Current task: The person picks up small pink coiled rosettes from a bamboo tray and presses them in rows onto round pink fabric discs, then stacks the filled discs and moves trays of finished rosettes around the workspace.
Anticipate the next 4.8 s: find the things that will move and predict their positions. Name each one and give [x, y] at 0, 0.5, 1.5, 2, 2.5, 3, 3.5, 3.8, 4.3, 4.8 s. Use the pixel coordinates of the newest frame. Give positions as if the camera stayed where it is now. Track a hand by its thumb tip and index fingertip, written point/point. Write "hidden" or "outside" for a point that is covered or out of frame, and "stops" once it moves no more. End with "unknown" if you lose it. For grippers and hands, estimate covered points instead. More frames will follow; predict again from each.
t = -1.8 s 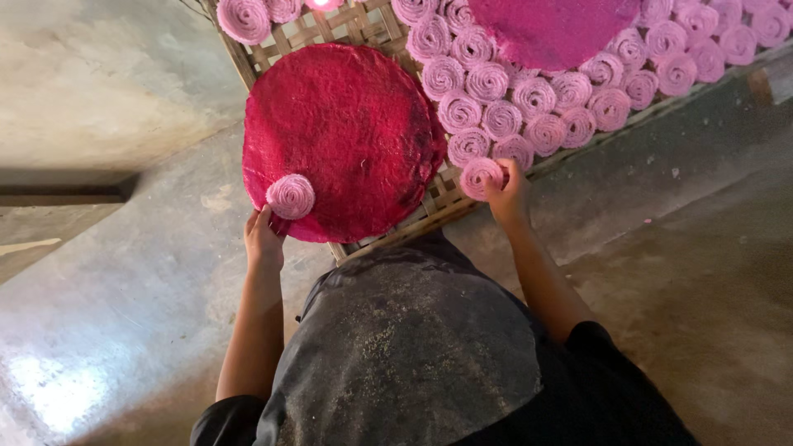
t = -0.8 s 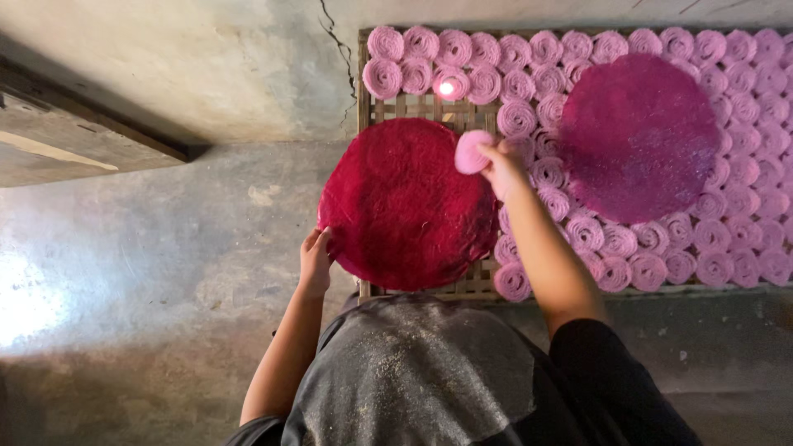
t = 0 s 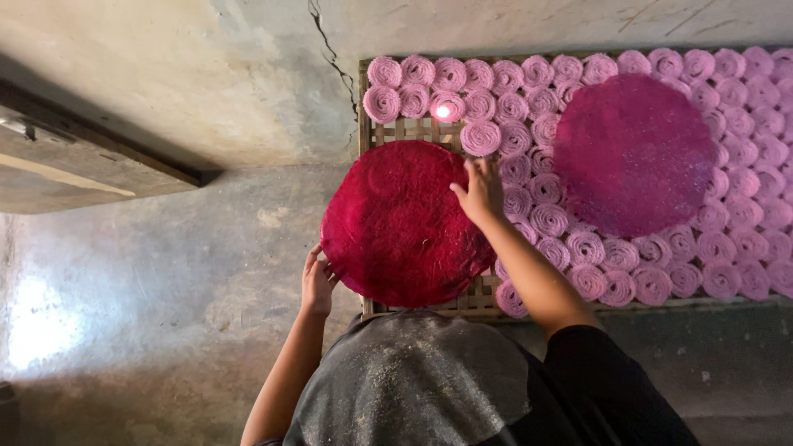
red mesh disc: [408, 223] [410, 222] [638, 136] [625, 159] stops
pink coiled rosette: hidden hidden [437, 217] [437, 218] [457, 159] [433, 134] [440, 134] stops
pink coiled rosette: hidden hidden [398, 194] [401, 193] [406, 195] [410, 198] [414, 179] [410, 191] [399, 137] [399, 133]
left hand: [325, 261]/[327, 245] [358, 266]/[356, 251] [364, 293]/[344, 277] [392, 195]/[378, 178] [405, 185]/[390, 178] [408, 194]/[404, 184] [411, 171]/[404, 164] [417, 179]/[407, 172] [354, 224]/[335, 211] [358, 209]/[349, 208]
right hand: [457, 178]/[468, 164] [467, 185]/[480, 174] [717, 136]/[724, 133] [444, 236]/[439, 225] [458, 139]/[453, 138] [437, 128]/[435, 102] [425, 145]/[419, 153] [418, 168]/[407, 178] [395, 132]/[390, 117] [403, 133]/[403, 111]

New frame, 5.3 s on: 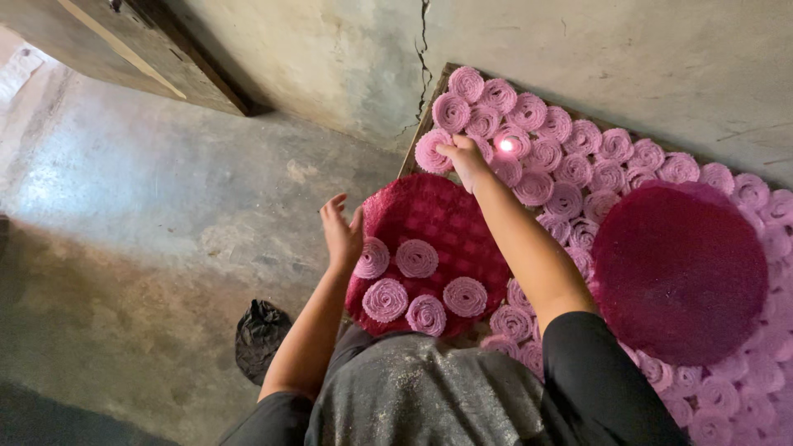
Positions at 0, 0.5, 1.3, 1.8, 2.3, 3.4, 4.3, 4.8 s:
red mesh disc: [428, 256] [417, 254] [407, 242] [411, 235] stops
pink coiled rosette: [434, 151] [433, 143] [454, 147] stops
pink coiled rosette: [370, 258] [370, 258] [510, 208] [528, 224] stops
pink coiled rosette: [416, 258] [416, 258] [416, 258] [401, 239] [434, 237] [520, 259] stops
pink coiled rosette: [384, 300] [384, 300] [384, 300] [384, 300] [384, 300] [445, 281] [510, 293] [510, 293]
pink coiled rosette: [426, 315] [426, 315] [426, 315] [426, 315] [426, 315] [426, 315] [424, 294] [496, 320]
left hand: [364, 207]/[344, 195] [341, 259]/[345, 258] [326, 228]/[339, 224] [353, 252]/[366, 248] [351, 228]/[372, 230] [347, 242]/[358, 248] [374, 268]/[387, 267] [345, 254]/[360, 253]
right hand: [431, 142]/[428, 135] [426, 158]/[431, 138] [514, 196]/[518, 180] [391, 248]/[402, 232] [448, 230]/[447, 227] [460, 274]/[462, 265] [430, 296]/[429, 289] [496, 314]/[514, 308]

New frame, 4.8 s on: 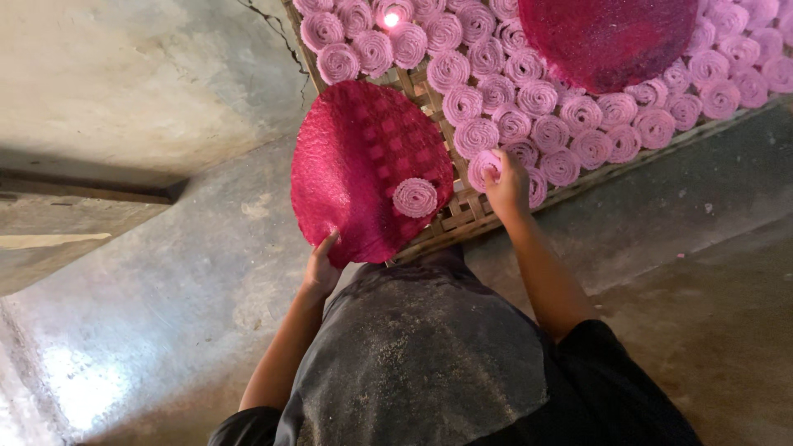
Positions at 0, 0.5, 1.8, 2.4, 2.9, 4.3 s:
red mesh disc: [369, 170] [373, 172] [331, 163] outside [545, 30] outside
left hand: [333, 231]/[344, 221] [346, 236]/[349, 225] [292, 196]/[284, 176] [558, 29]/outside [626, 18]/outside outside
right hand: [484, 168]/[493, 151] [479, 173]/[487, 154] [567, 131]/[589, 119] [638, 30]/[643, 25] [677, 138]/[677, 132] outside

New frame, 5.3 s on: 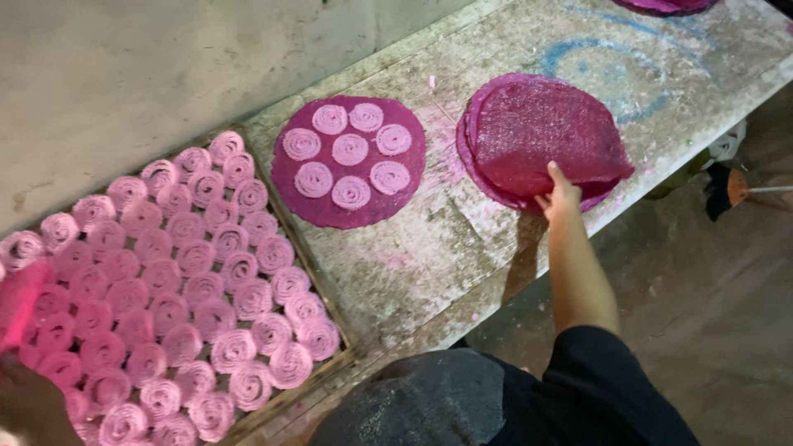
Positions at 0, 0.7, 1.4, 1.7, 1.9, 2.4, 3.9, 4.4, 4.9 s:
red mesh disc: [20, 304] [535, 134] hidden hidden hidden hidden hidden hidden hidden
magenta mesh disc: [348, 161] [348, 161] [335, 164] [334, 167] [326, 235] outside outside stops
pink coiled rosette: [301, 144] [301, 144] [301, 144] hidden hidden hidden outside outside outside
pink coiled rosette: [313, 178] [313, 178] [313, 178] [313, 178] [313, 178] [313, 178] [78, 407] outside outside
left hand: [27, 340]/[27, 337] [415, 201]/[405, 181] [292, 209]/[275, 197] [287, 199]/[255, 179] [236, 284]/[204, 258] outside outside outside outside
right hand: [552, 161]/[559, 167] [565, 129]/[575, 113] [376, 118]/[382, 117] [370, 91]/[372, 91] [337, 131]/[339, 131] [46, 411]/[53, 407] outside outside outside

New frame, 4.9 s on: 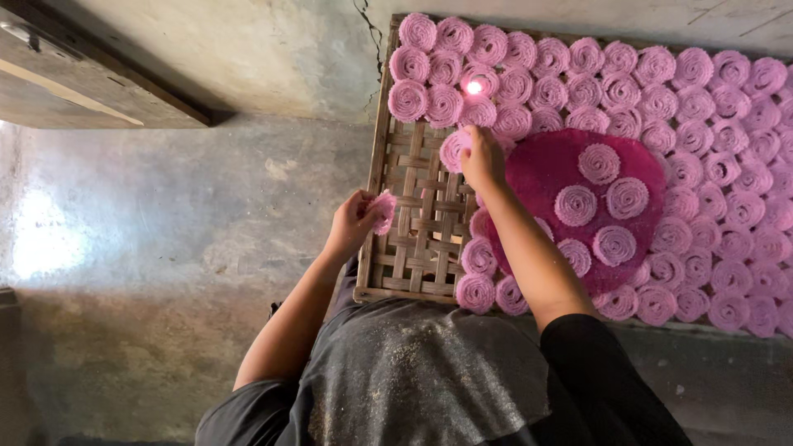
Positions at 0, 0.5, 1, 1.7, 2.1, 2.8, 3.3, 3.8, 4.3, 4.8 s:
pink coiled rosette: [456, 151] [474, 153] stops
pink coiled rosette: [382, 212] [423, 164] [429, 144] [444, 145] stops
pink coiled rosette: [598, 164] [598, 164] [598, 164] [598, 156] [498, 124] [414, 141] stops
pink coiled rosette: [627, 197] [627, 197] [627, 197] [627, 197] [627, 197] [627, 197] [628, 188] [591, 174] [463, 184] [477, 191]
pink coiled rosette: [575, 204] [575, 204] [575, 204] [575, 204] [575, 204] [575, 204] [558, 197] [536, 229] [388, 237] [434, 220]
left hand: [380, 209]/[379, 201] [424, 195]/[420, 173] [384, 213]/[384, 200] [404, 219]/[405, 203] [376, 215]/[375, 204] [408, 224]/[411, 211] [568, 199]/[569, 178] [549, 239]/[548, 209] [393, 241]/[379, 220] [438, 237]/[425, 203]
right hand: [462, 145]/[465, 123] [428, 153]/[425, 156] [433, 136]/[436, 115] [597, 154]/[601, 156] [505, 119]/[506, 106] [539, 168]/[547, 152] [643, 189]/[650, 188] [599, 175]/[605, 164] [469, 175]/[469, 161] [437, 198]/[428, 200]

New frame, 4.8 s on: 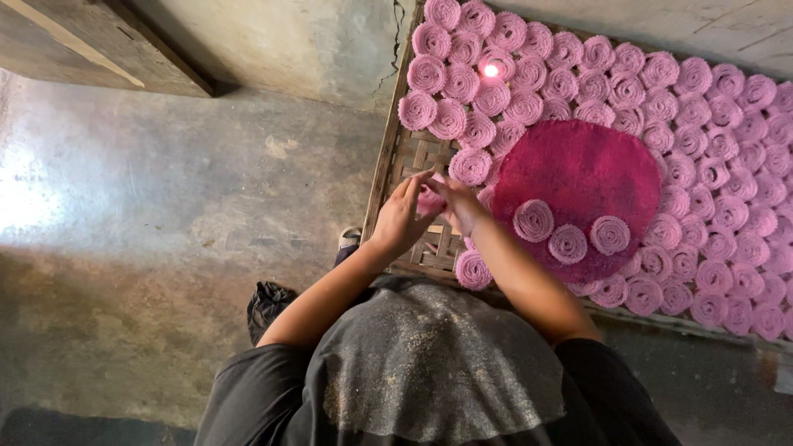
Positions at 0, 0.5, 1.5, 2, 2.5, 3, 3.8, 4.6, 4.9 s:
pink coiled rosette: [430, 197] [431, 155] [443, 160] stops
pink coiled rosette: [610, 234] [610, 234] [647, 227] [467, 212] [460, 203] [470, 208] stops
pink coiled rosette: [533, 221] [533, 221] [534, 230] [403, 228] [399, 207] [421, 199] [431, 201] stops
pink coiled rosette: [567, 243] [567, 243] [567, 243] [567, 243] [567, 243] [567, 243] [573, 250] [437, 245] [437, 246]
left hand: [434, 209]/[424, 174] [390, 212]/[387, 190] [530, 224]/[538, 213] [403, 226]/[397, 221] [397, 210]/[395, 201] [391, 220]/[391, 211] [416, 229]/[419, 217] [367, 214]/[372, 205] [362, 211]/[367, 205]
right hand: [435, 174]/[426, 177] [431, 158]/[437, 129] [660, 227]/[658, 223] [471, 207]/[471, 195] [456, 202]/[459, 191] [429, 199]/[430, 184] [563, 257]/[570, 254] [449, 246]/[453, 228] [536, 242]/[547, 231]

